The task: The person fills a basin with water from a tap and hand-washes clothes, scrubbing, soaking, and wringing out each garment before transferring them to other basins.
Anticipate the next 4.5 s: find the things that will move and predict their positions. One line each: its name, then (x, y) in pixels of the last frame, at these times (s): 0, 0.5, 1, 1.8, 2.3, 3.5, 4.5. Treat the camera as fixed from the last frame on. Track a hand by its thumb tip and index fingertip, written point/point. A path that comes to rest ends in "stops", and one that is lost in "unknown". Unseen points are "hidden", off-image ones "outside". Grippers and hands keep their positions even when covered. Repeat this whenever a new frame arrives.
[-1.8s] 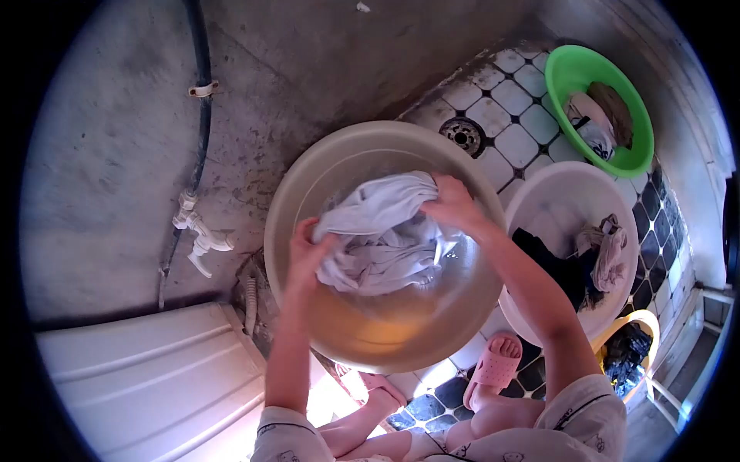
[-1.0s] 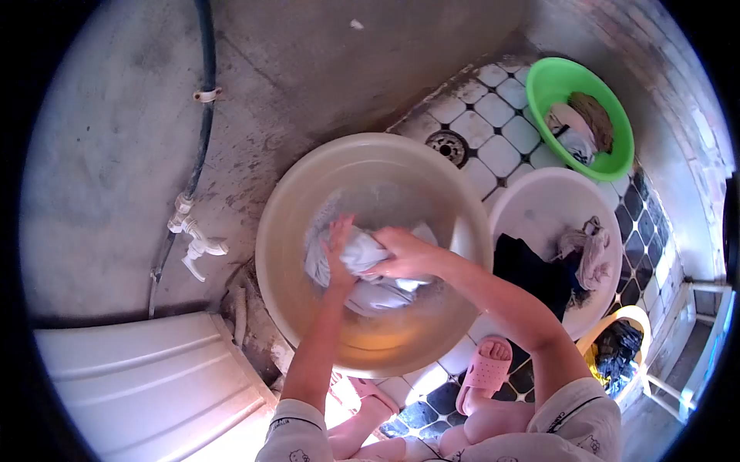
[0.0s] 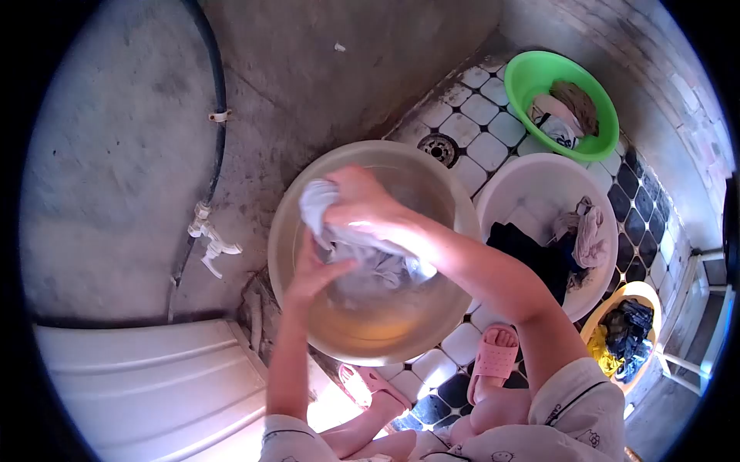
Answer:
pale grey-white garment: (361, 240) (358, 138) (347, 226) (380, 300) (311, 226) (379, 308) (555, 85)
left hand: (354, 263)/(338, 226) (307, 190)/(300, 182) (322, 231)/(329, 209) (403, 319)/(419, 274) (297, 251)/(263, 224) (390, 332)/(414, 312) (553, 103)/(536, 63)
right hand: (333, 213)/(323, 201) (408, 116)/(386, 76) (382, 217)/(356, 222) (361, 253)/(361, 250) (413, 213)/(389, 199) (342, 273)/(347, 265) (629, 89)/(635, 94)

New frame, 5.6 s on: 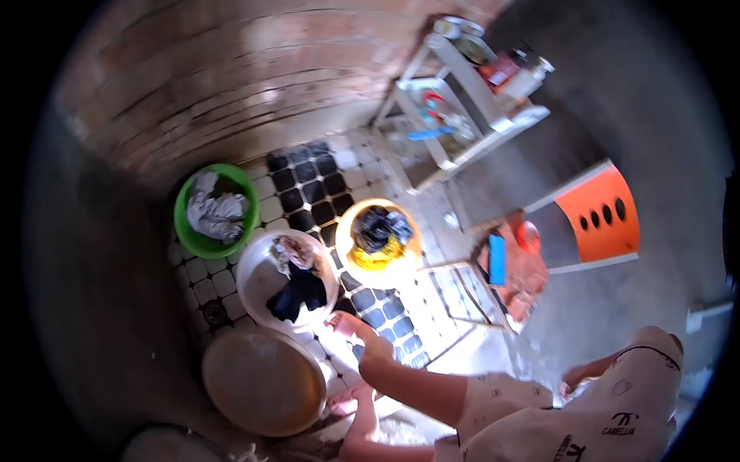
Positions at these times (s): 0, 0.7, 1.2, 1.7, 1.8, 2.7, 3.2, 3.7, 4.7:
left hand: (334, 412)/(328, 410) outside outside outside/(595, 461) (628, 459)/(623, 446) (604, 461)/(604, 447) (635, 432)/(633, 413) (640, 436)/(648, 408) (638, 440)/(641, 417)
right hand: (530, 358)/(531, 356) outside outside (630, 459)/(636, 439) (632, 455)/(636, 435) outside (619, 443)/(599, 457) (622, 435)/(603, 447) (632, 436)/(620, 419)

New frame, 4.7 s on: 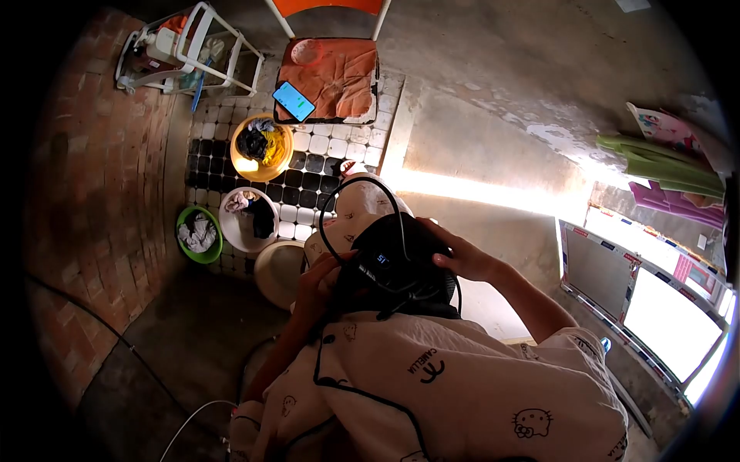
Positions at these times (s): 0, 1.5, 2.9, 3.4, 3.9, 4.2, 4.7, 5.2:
black drawstring shorts: (261, 219) (261, 219) (259, 220) (251, 280) (288, 283) stops
left hand: (364, 289)/(353, 252) (418, 364)/(415, 351) (304, 257)/(298, 266) (271, 273)/(260, 286) (300, 293)/(302, 293) (297, 270)/(294, 283) (286, 285)/(290, 293) (291, 285)/(291, 278)
right hand: (430, 260)/(420, 220) (403, 214)/(370, 223) (269, 215)/(259, 214) (240, 281)/(239, 288) (270, 276)/(267, 275) (288, 280)/(278, 284) (291, 277)/(280, 276) (291, 291)/(288, 291)

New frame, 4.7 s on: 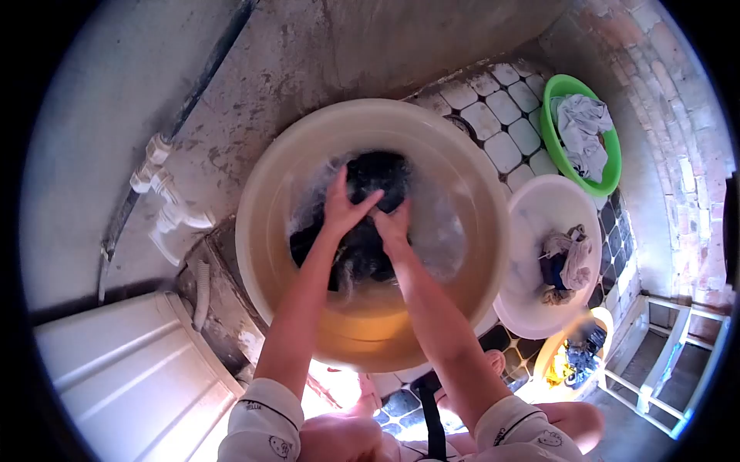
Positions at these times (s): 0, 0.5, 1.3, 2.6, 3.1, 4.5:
black drawstring shorts: (361, 219) (371, 247) (368, 253) (376, 220) (359, 196) (365, 260)
left hand: (368, 188)/(336, 167) (359, 213)/(370, 218) (348, 225)/(345, 208) (358, 218)/(353, 203) (407, 274)/(348, 145) (321, 215)/(340, 216)
right hand: (370, 208)/(395, 184) (353, 220)/(360, 206) (407, 229)/(409, 196) (393, 214)/(387, 192) (484, 170)/(396, 156) (403, 203)/(410, 214)

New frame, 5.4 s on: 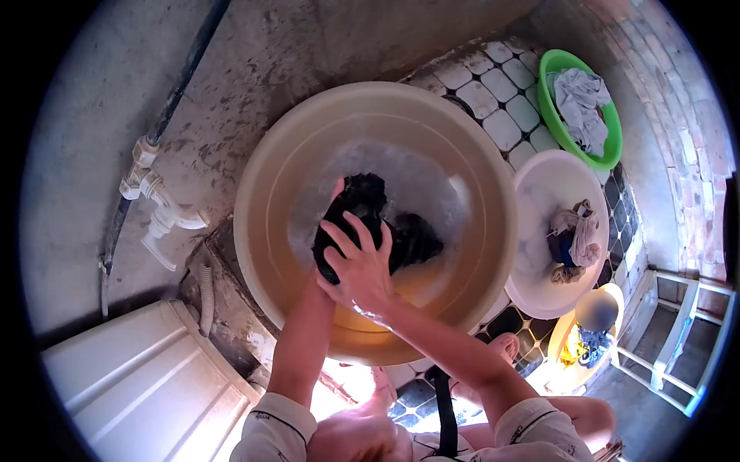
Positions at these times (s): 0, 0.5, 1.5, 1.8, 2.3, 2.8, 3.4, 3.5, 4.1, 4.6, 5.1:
black drawstring shorts: (368, 229) (375, 236) (375, 216) (388, 220) (388, 228) (426, 136) (472, 223) (493, 208) (437, 230) (441, 238) (439, 232)
left hand: (331, 188)/(364, 189) (353, 195)/(326, 177) (380, 276)/(371, 217) (338, 215)/(324, 185) (365, 225)/(357, 205) (413, 218)/(404, 221) (382, 211)/(415, 208) (403, 221)/(424, 216) (399, 262)/(399, 238) (410, 281)/(415, 242) (424, 312)/(423, 269)
right hand: (327, 267)/(339, 250) (371, 203)/(381, 173) (394, 220)/(378, 177) (436, 220)/(420, 146) (389, 216)/(397, 190) (378, 277)/(420, 98) (460, 309)/(468, 238) (540, 253)/(514, 203) (436, 202)/(421, 178) (450, 201)/(410, 189) (411, 201)/(419, 196)

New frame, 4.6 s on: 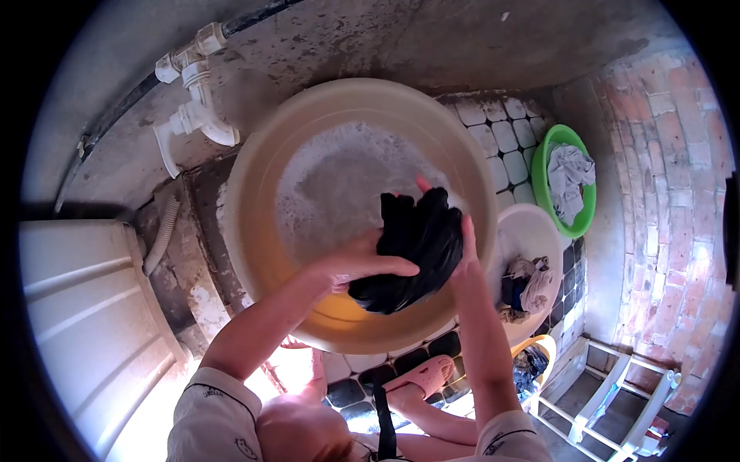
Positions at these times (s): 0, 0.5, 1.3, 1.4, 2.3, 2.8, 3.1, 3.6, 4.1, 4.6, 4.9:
black drawstring shorts: (410, 251) (410, 244) (364, 231) (372, 229) (573, 200) stops
bunch of pinkish and navy garments: (527, 284) (527, 284) (527, 284) (527, 284) (529, 286) (499, 252) (367, 244) (344, 242) (353, 236) (362, 247) (378, 243)
small beige cloth: (512, 314) (512, 314) (512, 314) (512, 314) (512, 314) (512, 314) (512, 314) (544, 285) (368, 192) (387, 205) (411, 196)
left hand: (418, 267)/(418, 238) (415, 300)/(415, 265) (398, 274)/(379, 249) (412, 275)/(395, 246) (441, 259)/(444, 238) (470, 206)/(471, 210) (359, 244)/(342, 221) (357, 234)/(350, 194) (347, 167)/(331, 146) (371, 191)/(367, 184) (407, 161)/(404, 147)
right hand: (464, 211)/(426, 192) (429, 201)/(427, 201) (405, 205)/(409, 205) (427, 204)/(429, 207) (530, 281)/(538, 268) (555, 259)/(547, 225) (502, 294)/(521, 262) (541, 277)/(548, 258) (385, 195)/(398, 170) (381, 230)/(392, 217) (436, 172)/(419, 176)

